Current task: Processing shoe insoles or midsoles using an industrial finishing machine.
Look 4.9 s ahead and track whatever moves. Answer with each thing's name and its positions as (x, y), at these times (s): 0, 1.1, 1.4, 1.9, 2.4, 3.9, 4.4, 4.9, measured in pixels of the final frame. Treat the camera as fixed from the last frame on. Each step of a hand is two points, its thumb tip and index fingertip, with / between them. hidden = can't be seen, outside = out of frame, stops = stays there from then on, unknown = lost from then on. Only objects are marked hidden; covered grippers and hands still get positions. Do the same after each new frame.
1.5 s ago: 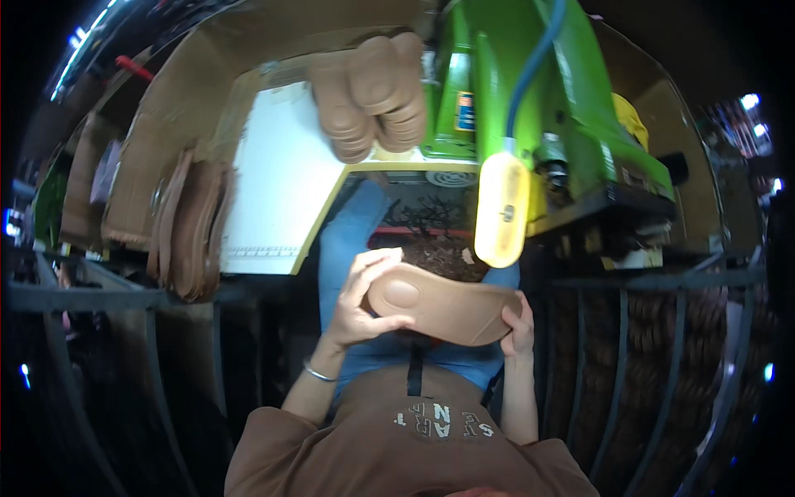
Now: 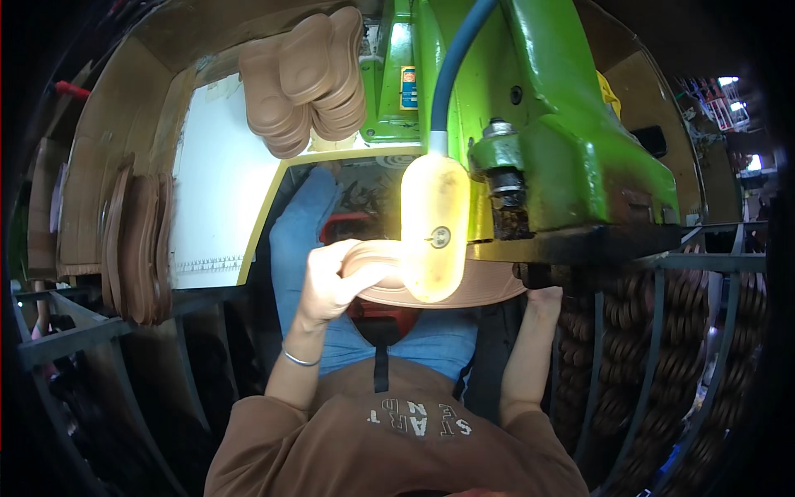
brown insole: (429, 283) (389, 283) (389, 308) (452, 314) (484, 303) (488, 278) (413, 295) (424, 302)
left hand: (383, 272)/(383, 253) (309, 261)/(313, 254) (328, 331)/(329, 316) (457, 272)/(456, 263) (438, 286)/(434, 263) (437, 277)/(433, 261) (345, 272)/(342, 256) (408, 345)/(409, 324)
right hand: (555, 252)/(552, 227) (496, 254)/(506, 233) (449, 260)/(459, 229) (420, 364)/(424, 335) (549, 322)/(547, 314) (586, 264)/(577, 259) (520, 250)/(519, 251) (424, 263)/(468, 218)

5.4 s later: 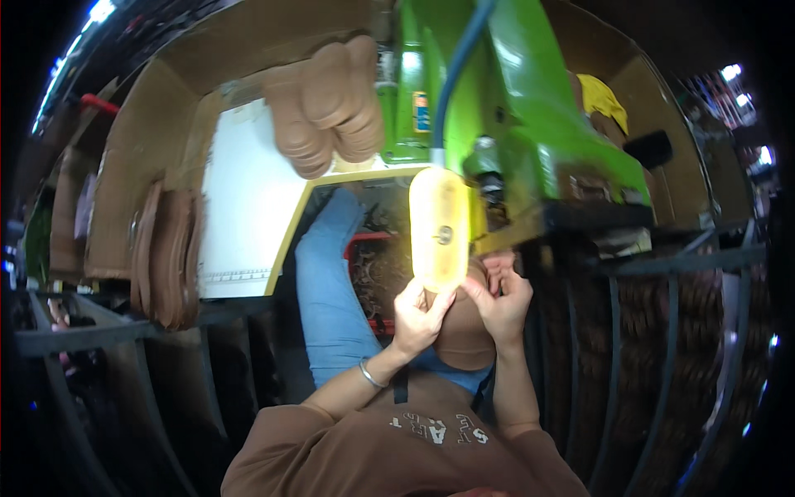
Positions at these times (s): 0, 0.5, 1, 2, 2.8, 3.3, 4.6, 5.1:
brown insole: (463, 317) (259, 185) (262, 107) (289, 106) stops
brown insole: hidden hidden hidden (144, 246) (379, 321) (476, 314) (397, 309) (477, 315)
brown insole: (325, 84) (325, 84) (321, 82) (342, 79) stops
left hand: (451, 292)/(447, 274) (311, 261)/(294, 247) (265, 119)/(252, 105) (156, 280)/(141, 276) (345, 366)/(331, 331) (486, 274)/(485, 268) (331, 312)/(337, 304) (482, 278)/(478, 273)
right hand: (462, 279)/(483, 266) (348, 230)/(344, 217) (346, 124)/(330, 109) (345, 204)/(321, 187) (451, 315)/(437, 291) (458, 372)/(445, 353) (474, 286)/(484, 251) (470, 327)/(489, 294)

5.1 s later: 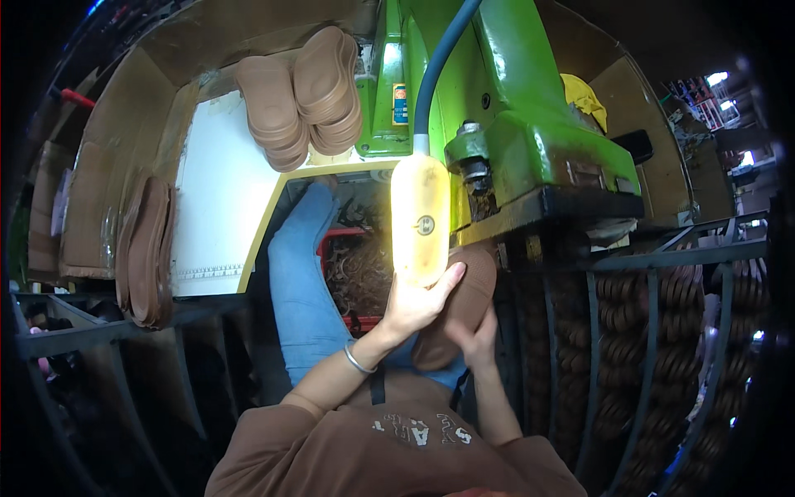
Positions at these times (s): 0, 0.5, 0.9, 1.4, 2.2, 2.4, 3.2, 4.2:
brown insole: (457, 308) (477, 296) (392, 289) (413, 314) (405, 315) (371, 320) (260, 92) (265, 84)
brown insole: (150, 251) (150, 251) (150, 251) (150, 251) (150, 251) (150, 251) (150, 251) (361, 323)
left hand: (463, 270)/(458, 265) (420, 280)/(415, 259) (325, 289)/(323, 268) (397, 354)/(395, 334) (397, 317)/(388, 302) (350, 316)/(348, 303) (377, 324)/(381, 306) (310, 348)/(319, 338)
right hand: (449, 321)/(469, 287) (539, 312)/(546, 294) (488, 273)/(498, 248) (431, 265)/(444, 234) (421, 266)/(438, 254) (403, 285)/(416, 266) (286, 124)/(266, 127) (430, 285)/(407, 277)

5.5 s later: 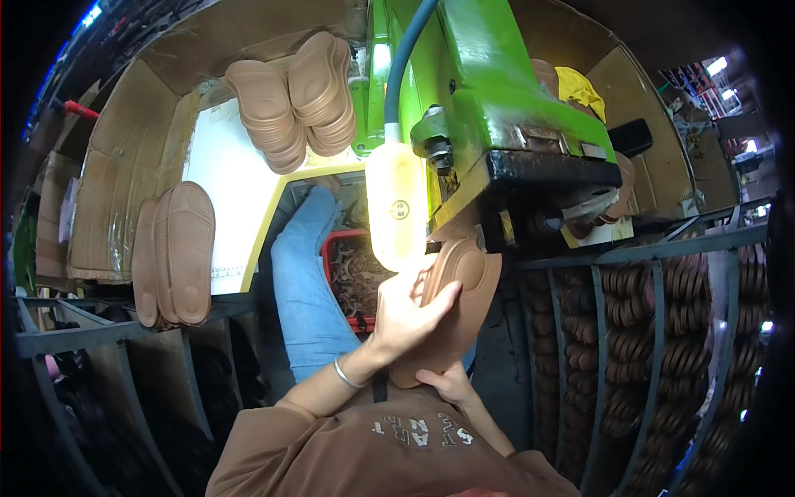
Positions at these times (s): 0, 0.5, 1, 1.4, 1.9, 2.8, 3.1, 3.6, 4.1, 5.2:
brown insole: (450, 313) (455, 311) (497, 282) (463, 275) (392, 293) (415, 288) (379, 299) (420, 305) (446, 320) (476, 288)
left hand: (451, 286)/(440, 251) (439, 291)/(430, 269) (446, 282)/(441, 258) (408, 273)/(404, 254) (325, 298)/(323, 281) (366, 273)/(359, 260) (315, 307)/(312, 301) (425, 269)/(423, 251) (420, 289)/(419, 273) (417, 274)/(413, 257)
right hand: (418, 372)/(420, 347) (458, 370)/(458, 349) (558, 290)/(562, 278) (543, 265)/(548, 249) (486, 271)/(489, 242) (509, 270)/(513, 253) (461, 269)/(462, 244) (447, 275)/(451, 258) (471, 376)/(476, 362) (558, 262)/(559, 250)

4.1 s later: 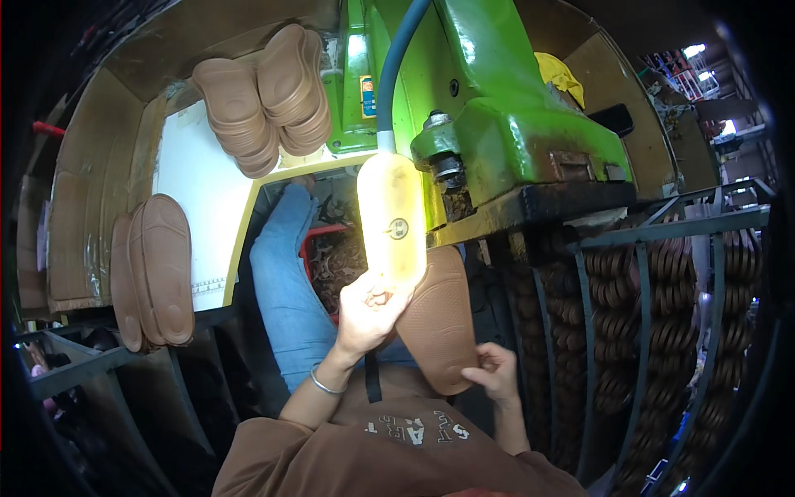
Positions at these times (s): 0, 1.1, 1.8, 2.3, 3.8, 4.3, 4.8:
brown insole: (437, 321) (465, 287) (400, 318) (423, 313) (281, 67) stops
brown insole: (168, 268) (168, 268) (168, 268) (168, 268) (301, 306) (455, 315) (448, 309)
left hand: (410, 291)/(407, 274) (406, 277)/(400, 259) (377, 355)/(369, 337) (414, 292)/(402, 271) (263, 348)/(227, 293) (460, 298)/(455, 283) (418, 298)/(406, 274)
right hand: (465, 370)/(468, 356) (546, 256)/(547, 243) (408, 260)/(416, 235) (420, 264)/(451, 245) (344, 270)/(346, 233) (413, 365)/(418, 336) (482, 356)/(485, 328)

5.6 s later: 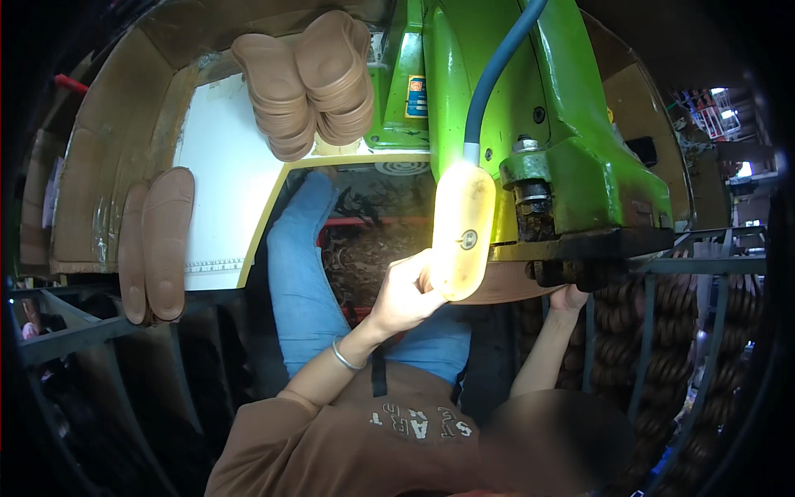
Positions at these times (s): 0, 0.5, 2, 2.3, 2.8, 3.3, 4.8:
brown insole: (503, 281) (408, 287) (433, 324) (453, 312) (485, 311) (494, 312) (485, 314)
left hand: (453, 284)/(452, 265) (341, 279)/(341, 255) (442, 293)/(437, 271) (456, 280)/(453, 271) (444, 288)/(445, 287) (452, 283)/(447, 260) (463, 269)/(458, 266)
right hand: (574, 261)/(578, 242) (510, 268)/(511, 246) (455, 268)/(469, 240) (406, 370)/(406, 349) (523, 351)/(522, 338) (527, 350)/(526, 338) (493, 363)/(488, 347)

